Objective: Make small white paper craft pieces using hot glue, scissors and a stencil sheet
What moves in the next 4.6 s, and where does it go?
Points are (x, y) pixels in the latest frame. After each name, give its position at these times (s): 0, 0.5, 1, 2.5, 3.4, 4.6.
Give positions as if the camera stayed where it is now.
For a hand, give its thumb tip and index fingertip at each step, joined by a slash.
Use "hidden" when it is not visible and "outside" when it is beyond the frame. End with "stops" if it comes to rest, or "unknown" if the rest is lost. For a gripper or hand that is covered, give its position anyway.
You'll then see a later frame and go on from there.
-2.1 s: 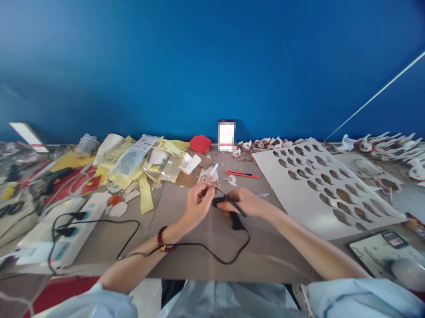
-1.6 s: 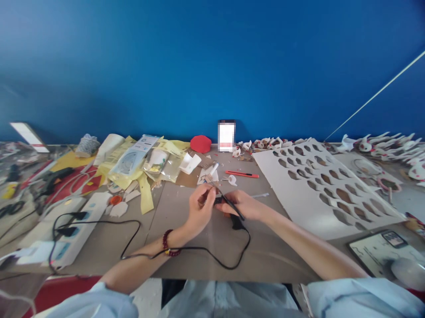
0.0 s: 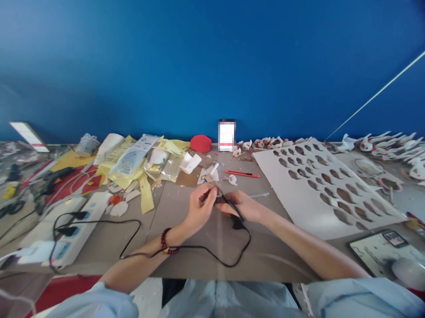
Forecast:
right hand: (217, 208)/(228, 212) (219, 207)/(228, 213) (215, 208)/(229, 213) (218, 206)/(231, 212) (216, 209)/(228, 212) (217, 210)/(222, 202)

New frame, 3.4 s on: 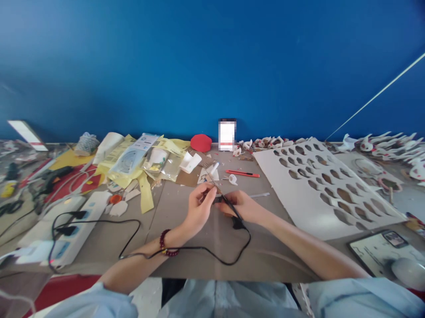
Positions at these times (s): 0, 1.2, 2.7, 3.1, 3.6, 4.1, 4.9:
left hand: (217, 188)/(217, 195) (221, 191)/(220, 195) (220, 187)/(219, 187) (217, 186)/(218, 186) stops
right hand: (216, 209)/(228, 212) (217, 210)/(222, 202) (221, 205)/(226, 200) (221, 205)/(228, 204) (219, 204)/(228, 201) (218, 204)/(230, 205) (217, 204)/(223, 206)

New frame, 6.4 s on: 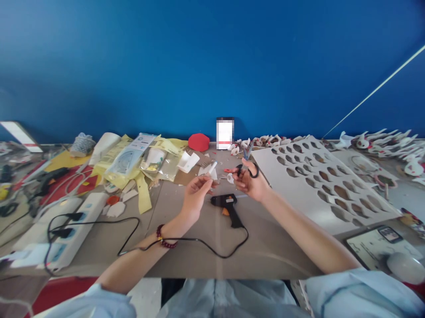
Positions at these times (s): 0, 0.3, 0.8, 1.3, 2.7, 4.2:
black-handled scissors: (247, 163) (241, 171) (235, 179) (235, 180) (248, 167) (247, 166)
right hand: (239, 162)/(232, 174) (227, 177)/(228, 179) (221, 188)/(225, 187) (221, 189)/(226, 188) (246, 174)/(247, 175) (249, 170)/(249, 169)

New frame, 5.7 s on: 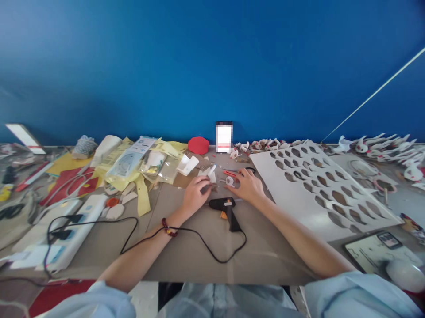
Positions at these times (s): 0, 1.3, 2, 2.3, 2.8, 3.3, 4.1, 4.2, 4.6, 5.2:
black hot glue gun: (226, 206) (226, 206) (225, 206) (226, 208) (235, 191) (248, 192) (243, 196) stops
small rounded white paper craft piece: (230, 181) (212, 183) (203, 182) (203, 182) (205, 186) (212, 197) stops
left hand: (211, 186)/(213, 185) (214, 185)/(211, 171) (207, 182)/(203, 177) (207, 181)/(204, 175) (206, 179)/(206, 179) (215, 186)/(213, 188) (218, 189)/(214, 191) stops
right hand: (226, 186)/(234, 182) (233, 181)/(224, 176) (223, 216)/(239, 224) (226, 215)/(243, 224) (237, 201)/(237, 207) (238, 205)/(239, 204) (235, 203)/(236, 205) (235, 202)/(236, 206) (235, 204)/(237, 209) (235, 204)/(237, 210)

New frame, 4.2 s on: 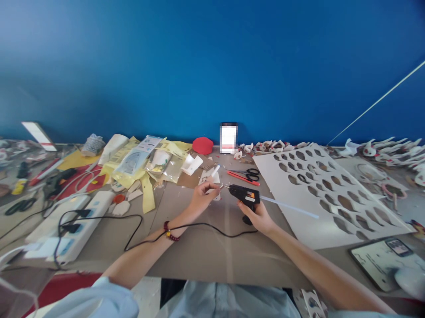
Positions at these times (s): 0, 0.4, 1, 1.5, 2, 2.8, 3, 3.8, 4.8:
black hot glue gun: (247, 197) (246, 198) (246, 198) (246, 198) (246, 198) (247, 197) (247, 198) (238, 200) (230, 211)
tiny paper cutout: (220, 187) (221, 188) (221, 188) (221, 189) (221, 188) (222, 189) (219, 186) (210, 177) (211, 178)
small rounded white paper craft piece: (217, 195) (217, 195) (217, 195) (217, 195) (217, 195) (217, 195) (217, 195) (209, 185) (209, 186)
left hand: (222, 189)/(218, 190) (223, 190)/(220, 191) (223, 191)/(220, 191) (223, 191)/(221, 191) (223, 191)/(220, 192) (222, 191)/(220, 191) (220, 188)/(218, 189) (210, 180)/(209, 181) (211, 180)/(210, 182)
right hand: (239, 203)/(239, 207) (238, 204)/(240, 210) (239, 204)/(240, 210) (239, 205)/(241, 211) (239, 205)/(242, 211) (239, 204)/(243, 211) (239, 204)/(242, 209) (232, 213)/(233, 213) (228, 217)/(241, 225)

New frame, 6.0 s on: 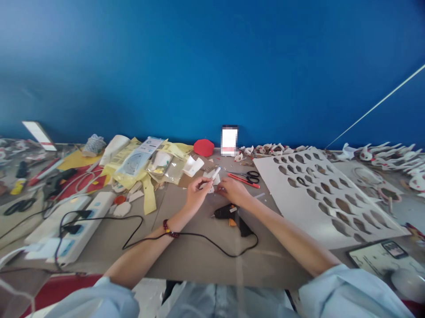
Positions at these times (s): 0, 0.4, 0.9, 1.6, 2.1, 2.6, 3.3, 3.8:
right hand: (219, 191)/(218, 192) (223, 191)/(221, 191) (223, 183)/(219, 180) (225, 179)/(225, 177) (221, 185)/(220, 183) (220, 184)/(224, 181) stops

